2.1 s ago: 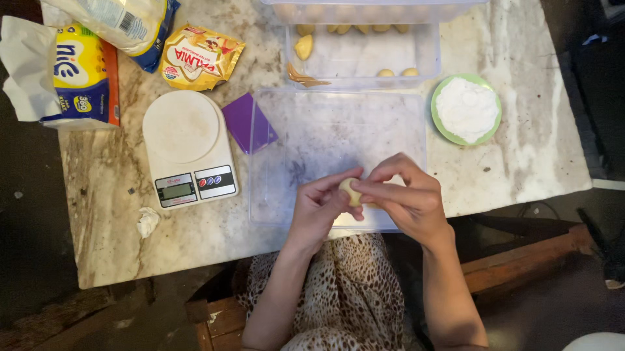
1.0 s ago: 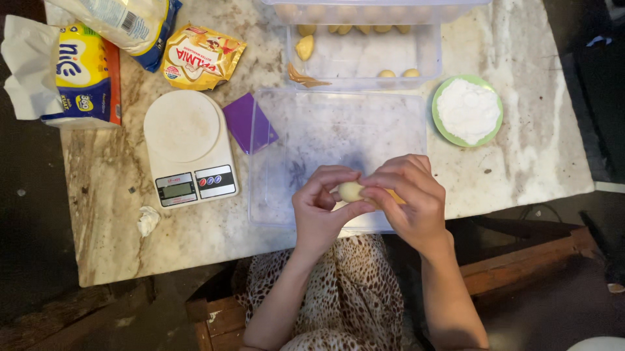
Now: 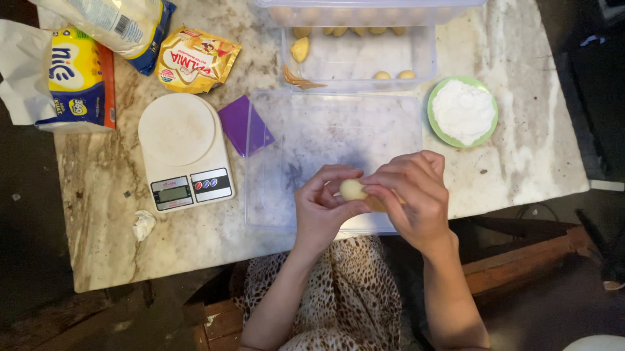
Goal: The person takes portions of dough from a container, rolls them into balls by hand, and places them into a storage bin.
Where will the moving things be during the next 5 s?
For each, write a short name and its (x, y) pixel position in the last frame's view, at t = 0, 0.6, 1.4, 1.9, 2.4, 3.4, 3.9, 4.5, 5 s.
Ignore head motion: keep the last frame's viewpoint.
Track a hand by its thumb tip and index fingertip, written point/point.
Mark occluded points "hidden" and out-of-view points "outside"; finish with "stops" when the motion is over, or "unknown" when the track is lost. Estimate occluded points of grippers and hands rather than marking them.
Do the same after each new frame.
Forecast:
pale yellow dough ball: (353, 190) (357, 194) (356, 182) (360, 175) (490, 109) (457, 60) hidden hidden (358, 76)
yellow dough portion: (300, 50) (300, 50) (300, 50) (300, 50) (300, 50) (300, 50) (300, 50) (302, 60) (304, 68)
left hand: (370, 205)/(353, 174) (354, 192)/(367, 181) (362, 193)/(358, 165) (365, 186)/(358, 161) (319, 199)/(306, 174) (252, 213)/(244, 206) (250, 218)/(241, 209) stops
right hand: (364, 185)/(363, 180) (365, 194)/(364, 190) (381, 180)/(379, 169) (361, 198)/(374, 180) (486, 110)/(493, 100) (456, 68)/(458, 54) (357, 80)/(359, 77) (316, 64)/(301, 56) (317, 71)/(312, 67)

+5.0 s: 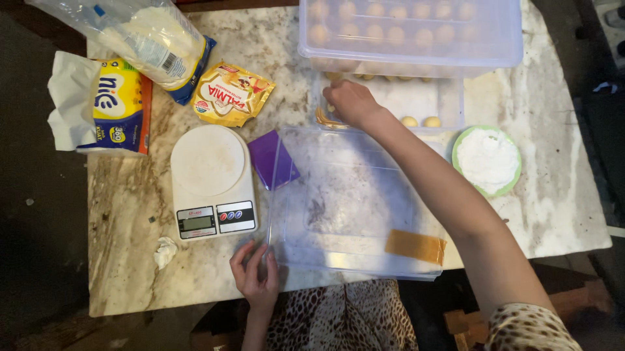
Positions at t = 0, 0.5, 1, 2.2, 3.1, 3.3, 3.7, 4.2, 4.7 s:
yellow dough portion: (331, 105) (357, 178) (359, 205) (376, 214) (373, 200) (369, 205) (369, 202) (378, 189) hidden
left hand: (267, 253)/(264, 245) (329, 210)/(332, 197) (329, 205)/(326, 179) (375, 226)/(348, 188) (315, 161)/(315, 139) (327, 133)/(322, 130) (329, 130)/(318, 130) stops
right hand: (342, 109)/(339, 104) (355, 183)/(359, 169) (363, 207)/(364, 192) (414, 212)/(389, 194) (389, 180)/(386, 164) (355, 215)/(369, 183) (363, 234)/(361, 198) (365, 187)/(367, 187) (346, 224)/(351, 223)

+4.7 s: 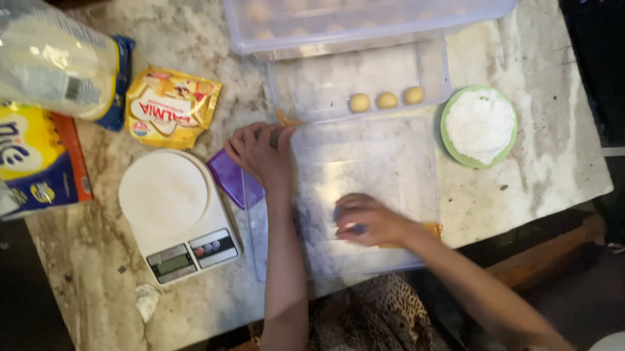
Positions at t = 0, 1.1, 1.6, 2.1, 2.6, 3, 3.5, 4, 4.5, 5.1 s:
yellow dough portion: hidden hidden (363, 183) hidden hidden hidden hidden hidden hidden (343, 217)
right hand: (335, 236)/(340, 232) (318, 206)/(318, 208) (345, 181)/(346, 179) (333, 229)/(333, 232) (321, 207)/(319, 208) (336, 237)/(341, 238) (317, 198)/(318, 200) (347, 194)/(338, 195) (323, 229)/(324, 228) (321, 237)/(325, 207)

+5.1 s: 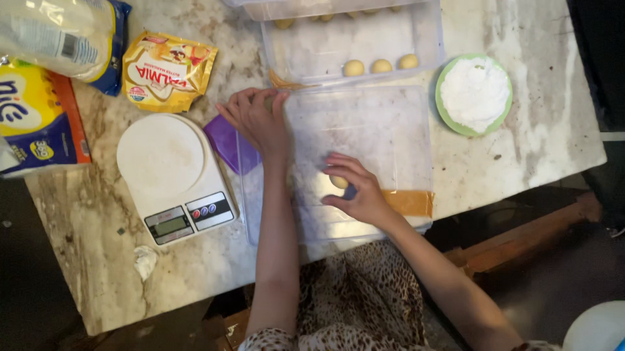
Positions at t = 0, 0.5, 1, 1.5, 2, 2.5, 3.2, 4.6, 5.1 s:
yellow dough portion: (339, 179) (368, 195) (370, 249) (379, 286) (383, 297) (383, 292) (387, 302) (384, 281) (380, 304)
left hand: (291, 91)/(277, 96) (297, 140)/(287, 131) (365, 222)/(348, 189) (363, 233)/(355, 202) (363, 240)/(370, 199) (377, 249)/(368, 204) (374, 246)/(367, 208) (380, 256)/(377, 215) (384, 257)/(365, 218)
right hand: (317, 201)/(322, 171) (353, 194)/(363, 169) (348, 238)/(367, 203) (377, 238)/(377, 228) (371, 248)/(374, 236) (378, 243)/(377, 239) (383, 241)/(380, 236) (395, 258)/(384, 242) (377, 255)/(380, 239)

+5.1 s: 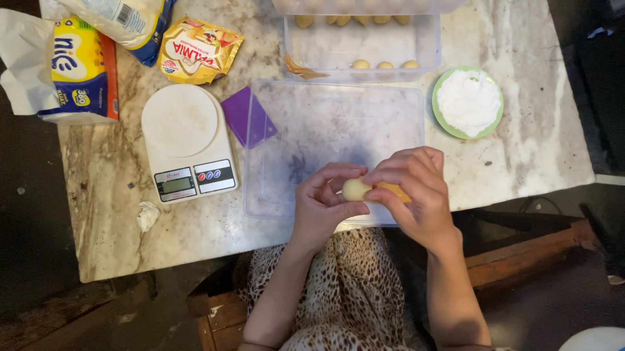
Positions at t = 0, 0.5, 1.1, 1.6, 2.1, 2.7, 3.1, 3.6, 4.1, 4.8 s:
yellow dough portion: (355, 190) (358, 193) (455, 125) (477, 101) (466, 88) (340, 60) (336, 67) stops
yellow dough portion: (402, 20) (402, 20) (402, 20) (402, 20) (402, 20) hidden hidden hidden hidden (395, 48)
left hand: (370, 208)/(357, 174) (361, 203)/(367, 175) (314, 188)/(300, 161) (223, 210)/(209, 205) (224, 204)/(217, 200) (225, 206)/(220, 203) (224, 209)/(215, 206) (280, 113)/(274, 105) (267, 132)/(262, 123) (273, 135)/(275, 130)
right hand: (362, 193)/(367, 181) (380, 190)/(372, 176) (442, 128)/(465, 114) (477, 109)/(483, 88) (468, 86)/(468, 81) (348, 58)/(342, 57) (334, 71)/(337, 55) (391, 46)/(402, 23) (397, 48)/(402, 25) (400, 54)/(402, 50)

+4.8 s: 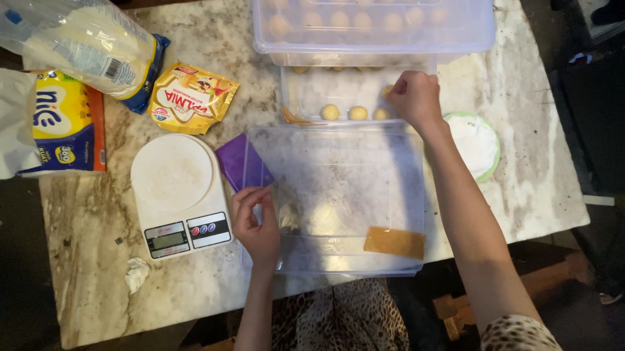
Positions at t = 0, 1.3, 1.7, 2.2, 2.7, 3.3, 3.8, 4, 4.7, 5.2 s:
yellow dough portion: (389, 93) (335, 194) (334, 187) (336, 180) (338, 173) (345, 173) hidden hidden hidden (348, 176)
left hand: (268, 194)/(269, 189) (298, 130)/(288, 131) stops
right hand: (394, 97)/(395, 94) (349, 243)/(334, 184) (318, 186)/(330, 147) (307, 215)/(309, 208) (317, 176)/(320, 173) (327, 177)/(330, 173) (321, 219)/(325, 221) (307, 193)/(305, 195) (306, 224)/(316, 222) (329, 180)/(330, 177)

